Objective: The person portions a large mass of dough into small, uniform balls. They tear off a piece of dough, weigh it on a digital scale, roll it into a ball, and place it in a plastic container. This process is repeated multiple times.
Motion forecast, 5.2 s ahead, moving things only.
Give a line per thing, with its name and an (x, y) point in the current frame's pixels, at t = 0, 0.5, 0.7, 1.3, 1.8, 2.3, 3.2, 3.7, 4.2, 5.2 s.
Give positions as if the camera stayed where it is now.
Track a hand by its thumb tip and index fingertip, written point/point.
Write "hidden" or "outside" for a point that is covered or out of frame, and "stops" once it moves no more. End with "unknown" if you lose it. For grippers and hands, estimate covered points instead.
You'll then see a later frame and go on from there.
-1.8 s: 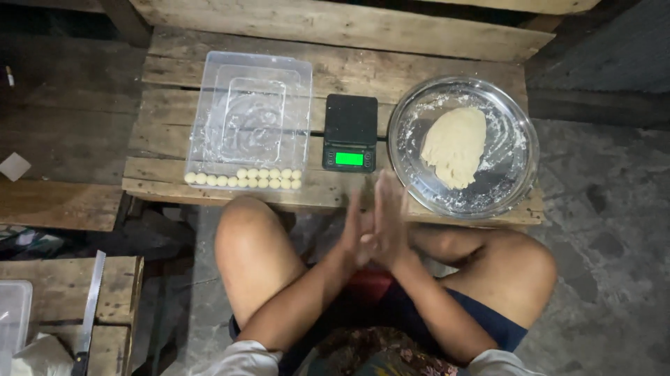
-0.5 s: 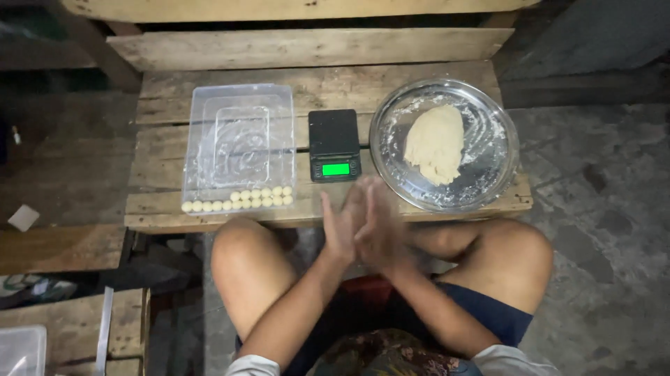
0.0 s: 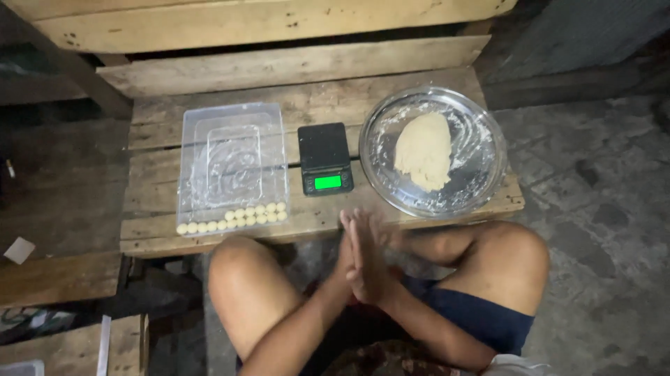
left hand: (343, 248)/(339, 217) (378, 231)/(394, 219) (350, 236)/(373, 211) (381, 252)/(393, 228) (401, 236)/(406, 216) (385, 224)/(401, 216) (367, 212)/(390, 214) (368, 254)/(380, 227) (367, 214)/(395, 210) (234, 196)/(228, 194)
right hand: (360, 256)/(358, 215) (368, 252)/(386, 196) (348, 272)/(365, 216) (361, 260)/(383, 203) (372, 247)/(402, 204) (365, 260)/(383, 219) (356, 295)/(371, 241) (359, 289)/(367, 248) (380, 243)/(400, 225) (441, 226)/(471, 202)

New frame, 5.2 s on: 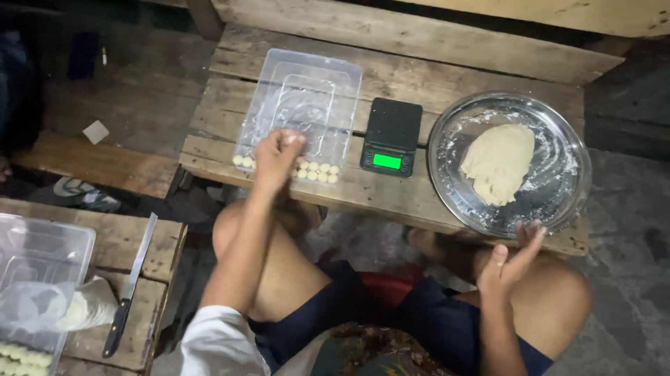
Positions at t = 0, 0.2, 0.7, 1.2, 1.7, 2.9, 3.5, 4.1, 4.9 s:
small round dough ball: (291, 139) (266, 144) (272, 151) (277, 157) stops
left hand: (301, 143)/(296, 139) (272, 146)/(262, 144) (278, 154)/(271, 150) (270, 157)/(273, 154) (266, 161)/(273, 161) (326, 163)/(326, 161) (442, 235)/(467, 216) (445, 232)/(469, 214) (435, 239)/(469, 213)
right hand: (500, 242)/(543, 229) (490, 238)/(526, 226) (468, 234)/(497, 218) (467, 234)/(494, 218) (462, 232)/(489, 217) (489, 206)/(513, 192) (497, 201)/(506, 193) (506, 201)/(508, 195) (490, 205)/(490, 198)

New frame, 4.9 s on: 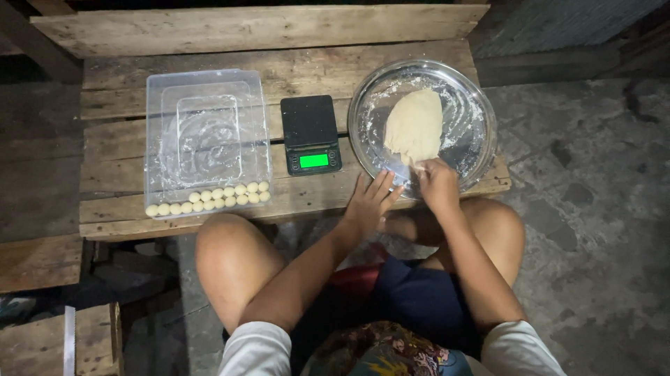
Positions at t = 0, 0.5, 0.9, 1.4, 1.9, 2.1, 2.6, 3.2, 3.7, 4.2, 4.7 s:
small irregular dough piece: (418, 166) (423, 165) (391, 173) (391, 178) (383, 187) (384, 186) (376, 176) (319, 123) stops
left hand: (382, 220)/(404, 187) (406, 196)/(397, 171) (386, 175)/(380, 167) (394, 182)/(387, 172) (383, 180)/(381, 176) (380, 175)/(380, 171) (375, 172)/(370, 171) (309, 122)/(307, 122) (303, 117)/(297, 107) (316, 127)/(301, 102) (314, 135)/(312, 123)
right hand: (420, 172)/(418, 166) (427, 170)/(443, 151) (404, 186)/(426, 158) (394, 183)/(393, 176) (379, 190)/(382, 180) (381, 191)/(386, 181) (384, 190)/(394, 165) (391, 188)/(403, 167) (391, 185)/(400, 170) stops

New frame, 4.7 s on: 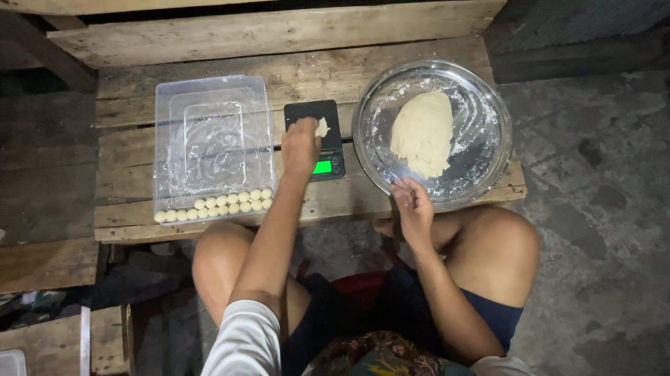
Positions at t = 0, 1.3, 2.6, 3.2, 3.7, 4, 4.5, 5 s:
small irregular dough piece: (321, 127) (369, 191) (312, 138) stops
left hand: (319, 139)/(315, 127) (378, 200)/(378, 188) (308, 141)/(305, 143) (302, 131)/(295, 123) (261, 129)/(265, 137) (271, 131)/(269, 140) (270, 127)/(274, 136) (282, 133)/(276, 143)
right hand: (396, 193)/(403, 178) (379, 197)/(380, 194) (424, 151)/(432, 148) (448, 148)/(450, 146) (432, 164)/(442, 159) (436, 176)/(448, 165) (438, 183)/(451, 173) (428, 176)/(444, 163)

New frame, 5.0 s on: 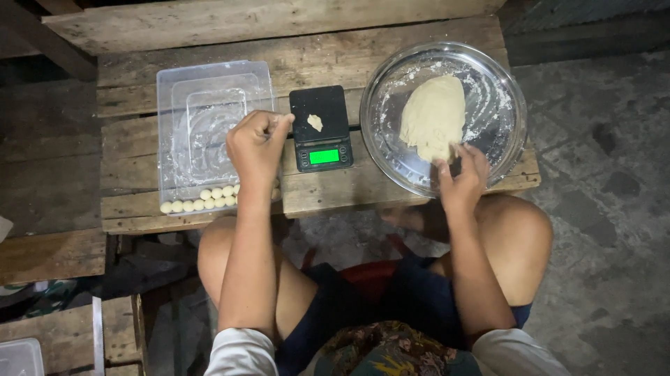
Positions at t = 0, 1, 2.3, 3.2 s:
small irregular dough piece: (315, 122) (315, 122) (383, 174) (381, 177)
left hand: (288, 118)/(283, 129) (283, 111)/(283, 119) (384, 170)/(387, 173) (386, 179)/(386, 168)
right hand: (439, 162)/(455, 148) (427, 144)/(431, 143) (384, 178)/(385, 169) (390, 181)/(388, 182)

